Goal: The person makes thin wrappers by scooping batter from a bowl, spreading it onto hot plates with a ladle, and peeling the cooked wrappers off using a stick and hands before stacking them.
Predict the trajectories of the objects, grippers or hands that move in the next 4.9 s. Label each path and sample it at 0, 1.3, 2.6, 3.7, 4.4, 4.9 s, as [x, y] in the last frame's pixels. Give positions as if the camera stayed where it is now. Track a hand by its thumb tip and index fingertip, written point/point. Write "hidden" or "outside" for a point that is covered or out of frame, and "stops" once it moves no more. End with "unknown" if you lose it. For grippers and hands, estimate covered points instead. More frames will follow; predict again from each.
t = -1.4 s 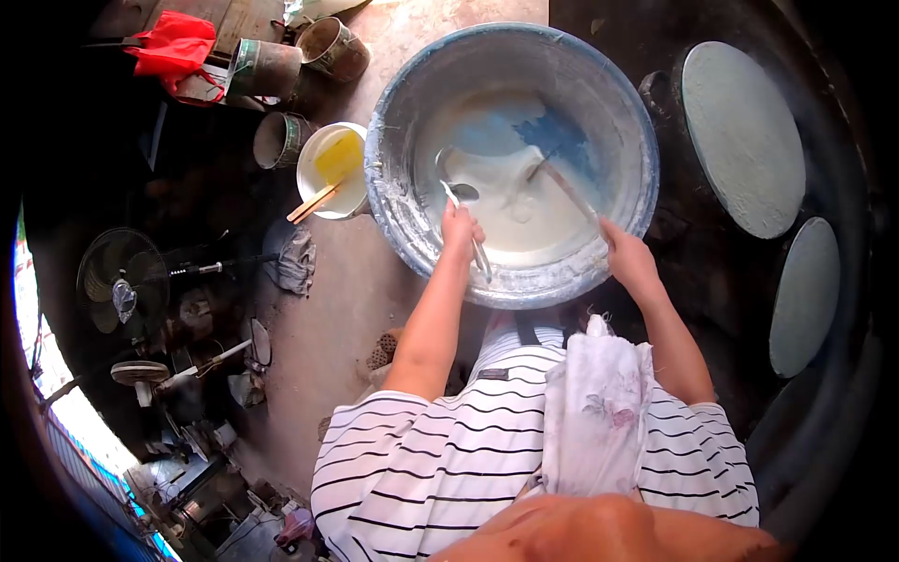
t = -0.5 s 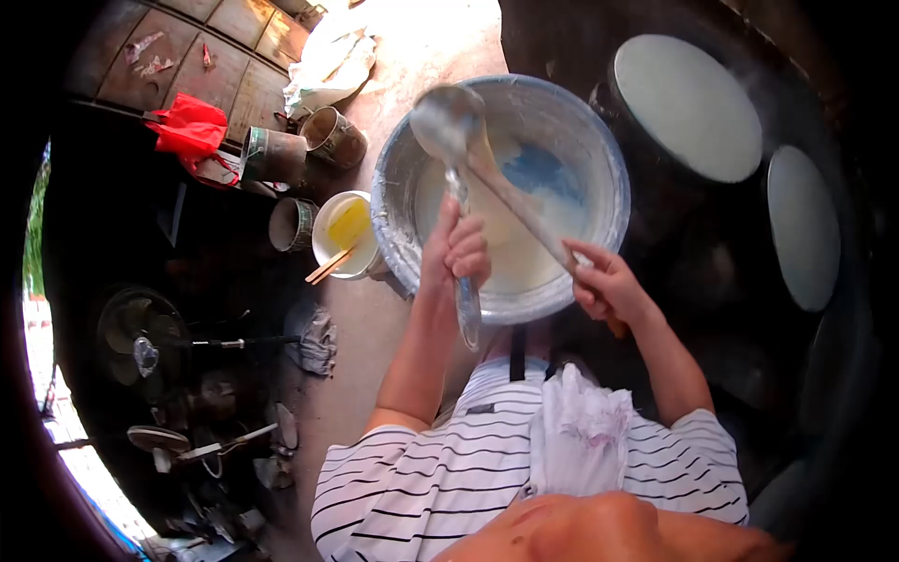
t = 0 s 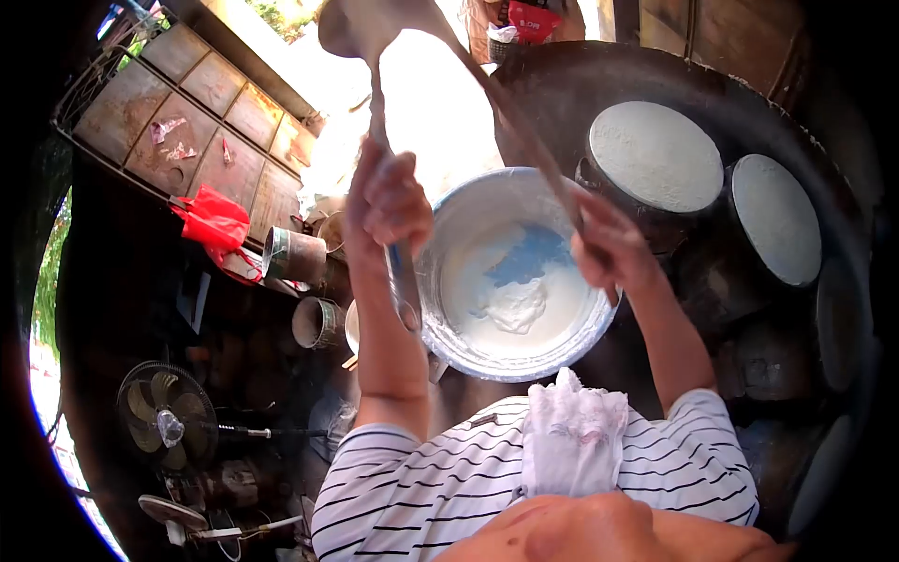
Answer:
metal ladle: [379, 126] [854, 353] [856, 272] [850, 322] [837, 357] [829, 329]
long wooden spreading stick: [523, 133] [843, 393] [857, 369] [856, 327] [854, 308] [850, 356]
left hand: [384, 145]/[379, 187] [859, 356]/[860, 357] [857, 267]/[853, 269] [847, 341]/[847, 319] [828, 374]/[836, 357] [827, 352]/[826, 327]
right hand: [592, 226]/[561, 195] [823, 396]/[827, 401] [839, 384]/[845, 377] [854, 364]/[855, 354] [854, 349]/[855, 338] [856, 390]/[857, 378]

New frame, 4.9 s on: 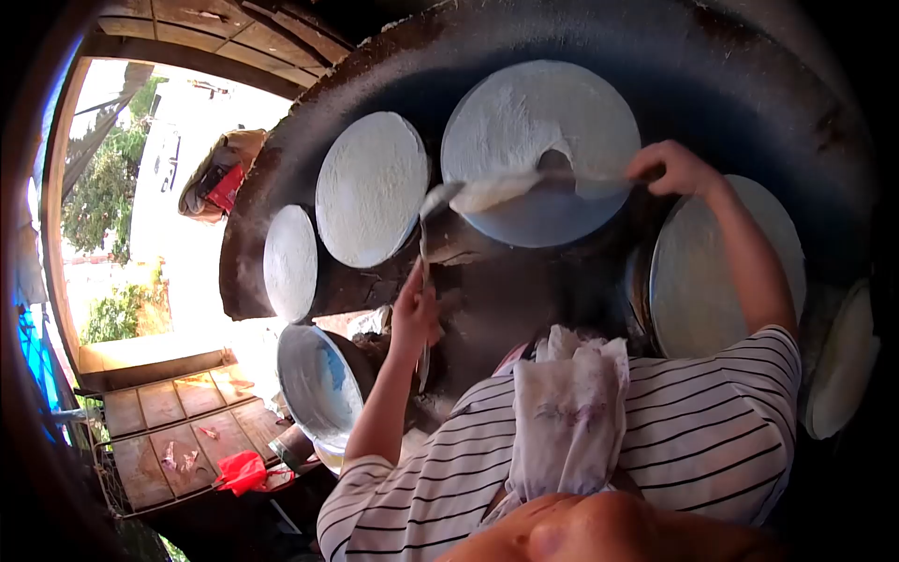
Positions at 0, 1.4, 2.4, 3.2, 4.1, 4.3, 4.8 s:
metal ladle: [424, 267] [292, 290] [470, 242] [506, 275] [349, 377] hidden hidden
long wooden spreading stick: [562, 181] [494, 263] [625, 270] [529, 257] [483, 401] [595, 472] outside
left hand: [439, 295]/[427, 264] [301, 313]/[291, 272] [468, 267]/[480, 221] [510, 260]/[502, 278] [333, 349]/[334, 357] [377, 335]/[380, 340] [596, 396]/[596, 379]
right hand: [647, 181]/[626, 169] [481, 285]/[491, 270] [614, 320]/[625, 301] [549, 320]/[556, 303] [486, 456]/[498, 441] [556, 505]/[571, 497] outside

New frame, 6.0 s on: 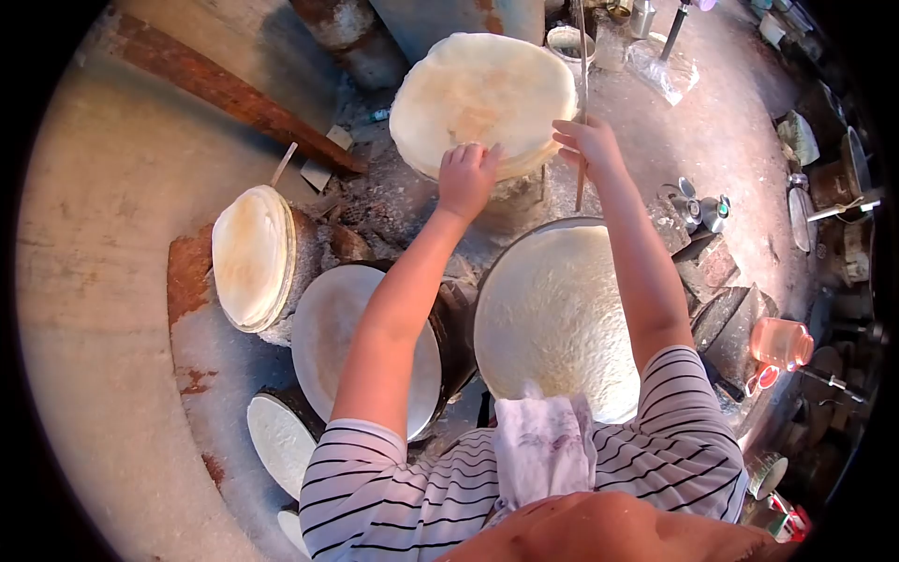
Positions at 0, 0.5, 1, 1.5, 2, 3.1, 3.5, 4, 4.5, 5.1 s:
long wooden spreading stick: [583, 98] [616, 83] [380, 221] [351, 353] [342, 421] [337, 424] [377, 452] [675, 251] [647, 226] [797, 304]
thin round wrapper with torn patch: [483, 104] [466, 30] [312, 405] [326, 395] [345, 388] [353, 381] [359, 367] stops
thin round white wrapper: [559, 320] [559, 320] [559, 320] [559, 320] [559, 320] [559, 320] [559, 320] [582, 331] [581, 325] [597, 369]
left hand: [494, 162]/[497, 151] [375, 72]/[370, 64] [253, 376]/[258, 370] [294, 384]/[289, 372] [313, 405]/[311, 393] [295, 414]/[293, 405] [285, 446]/[279, 438] [510, 322]/[500, 289] [511, 273]/[505, 273] [465, 427]/[461, 423]
right hand: [560, 124]/[560, 122] [582, 130]/[594, 129] [401, 293]/[424, 287] [403, 410]/[395, 389] [394, 462]/[384, 448] [386, 463]/[378, 449] [428, 497]/[421, 484] [672, 322]/[676, 312] [674, 298]/[677, 292] [730, 359]/[739, 359]

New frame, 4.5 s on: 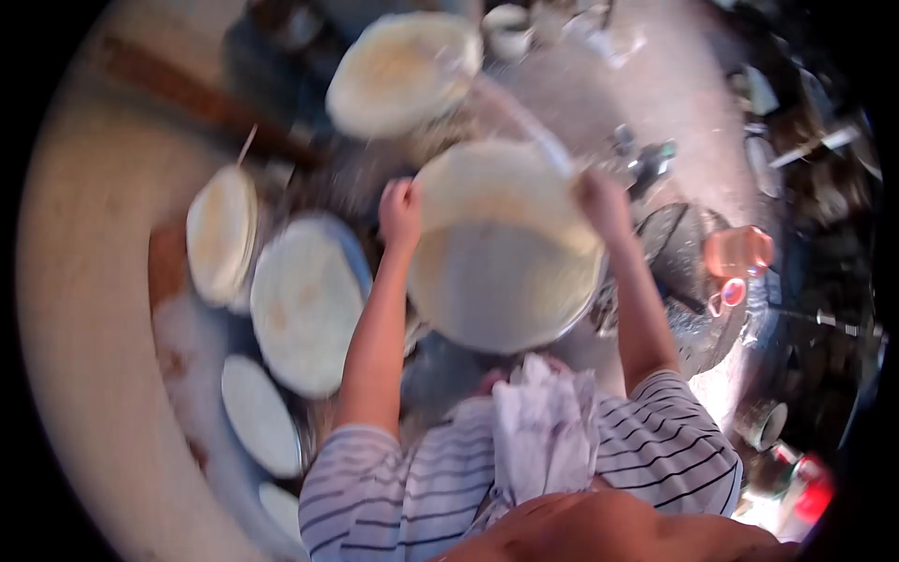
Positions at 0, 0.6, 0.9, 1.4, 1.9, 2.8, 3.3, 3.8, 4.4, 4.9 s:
long wooden spreading stick: [534, 129] [678, 132] [444, 29] [470, 10] [398, 148] [364, 312] [344, 279] [271, 309] [126, 258] [170, 144]
thin round wrapper with torn patch: [306, 309] [306, 309] [306, 309] [306, 309] [306, 309] [306, 309] [300, 312] [276, 315] [221, 280] [334, 57]
thin round white wrapper: [503, 242] [498, 256] [405, 155] [400, 71] [408, 74] [408, 74] [408, 74] [408, 74] [408, 74] hidden
dark scraper knife: [684, 298] [684, 298] [684, 298] [684, 298] [684, 298] [504, 324] [333, 390] [293, 322] [249, 215] outside
left hand: [416, 186]/[413, 189] [343, 267]/[339, 263] [287, 132]/[288, 132] [340, 114]/[340, 107] [451, 271]/[461, 259] [361, 368]/[342, 354] [324, 358]/[318, 357] [269, 357]/[261, 359] [133, 308]/[127, 306] outside
right hand: [579, 191]/[582, 187] [635, 218]/[646, 217] [498, 95]/[511, 90] [465, 53]/[460, 49] [497, 268]/[503, 239] [581, 339]/[566, 305] [402, 376]/[382, 362] [289, 361]/[288, 354] [292, 254]/[297, 233] [403, 51]/[421, 51]

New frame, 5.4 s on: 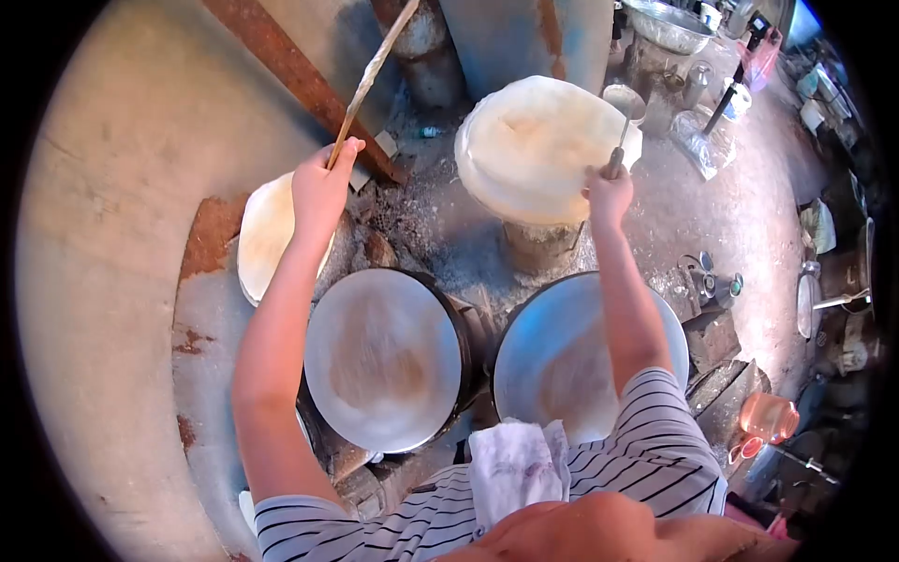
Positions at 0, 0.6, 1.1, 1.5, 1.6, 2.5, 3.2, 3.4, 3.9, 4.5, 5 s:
long wooden spreading stick: [371, 73] [282, 212] [491, 450] [347, 556] outside outside outside outside outside outside hidden
thin round wrapper with torn patch: [545, 146] [534, 165] stops
dark scraper knife: [620, 148] [646, 352] hidden hidden hidden hidden hidden hidden hidden hidden hidden
left hand: [356, 141]/[356, 147] [330, 347]/[339, 335] [497, 509]/[502, 503] outside outside outside outside outside outside outside unknown
right hand: [587, 168]/[594, 176] [639, 360]/[655, 341] [570, 456]/[569, 439] outside outside outside outside outside outside outside unknown

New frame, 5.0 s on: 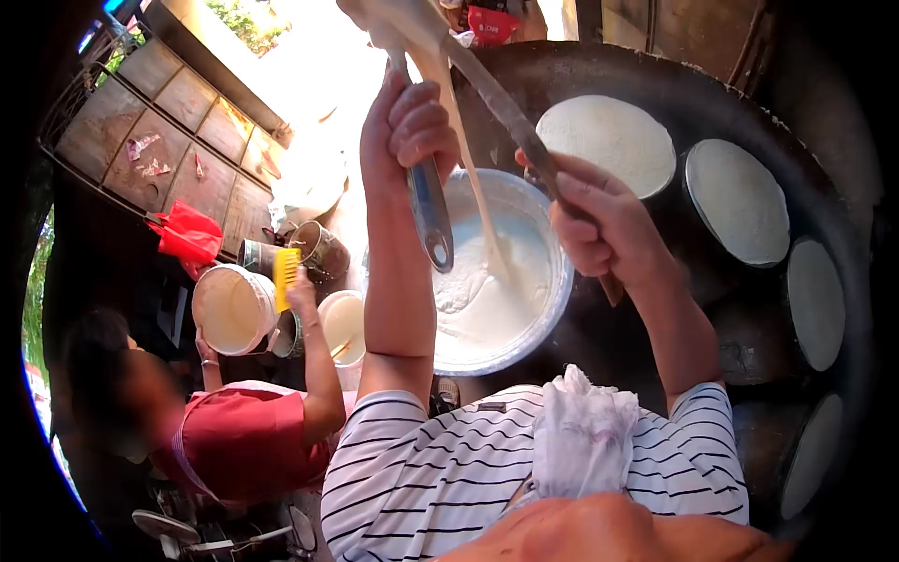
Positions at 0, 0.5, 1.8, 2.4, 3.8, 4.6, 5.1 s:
metal ladle: [406, 98] [462, 204] hidden hidden hidden hidden hidden
long wooden spreading stick: [517, 129] [543, 236] outside outside outside hidden outside
left hand: [398, 71]/[390, 111] [457, 195]/[446, 215] unknown
right hand: [564, 177]/[528, 160] [565, 257]/[549, 247] outside outside outside outside outside

